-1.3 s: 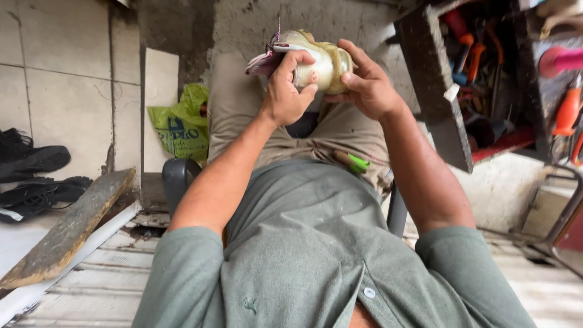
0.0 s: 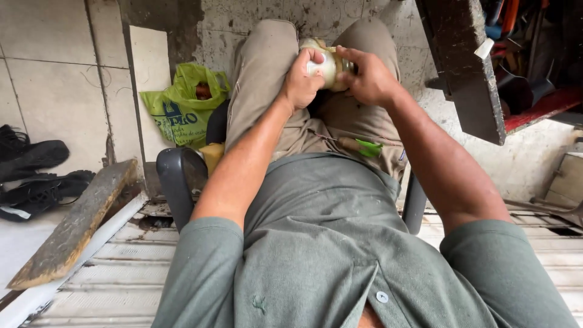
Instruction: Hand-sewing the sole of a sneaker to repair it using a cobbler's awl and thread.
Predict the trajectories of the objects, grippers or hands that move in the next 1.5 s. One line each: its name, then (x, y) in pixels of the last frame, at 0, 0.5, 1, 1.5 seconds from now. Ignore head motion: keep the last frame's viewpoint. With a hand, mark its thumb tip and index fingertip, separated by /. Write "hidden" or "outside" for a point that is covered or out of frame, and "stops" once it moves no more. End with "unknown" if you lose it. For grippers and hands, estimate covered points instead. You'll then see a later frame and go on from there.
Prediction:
left hand: (319, 81)/(320, 64) (325, 73)/(315, 69) (329, 66)/(314, 66) (329, 57)/(315, 65)
right hand: (338, 75)/(340, 47) (335, 84)/(333, 50) stops

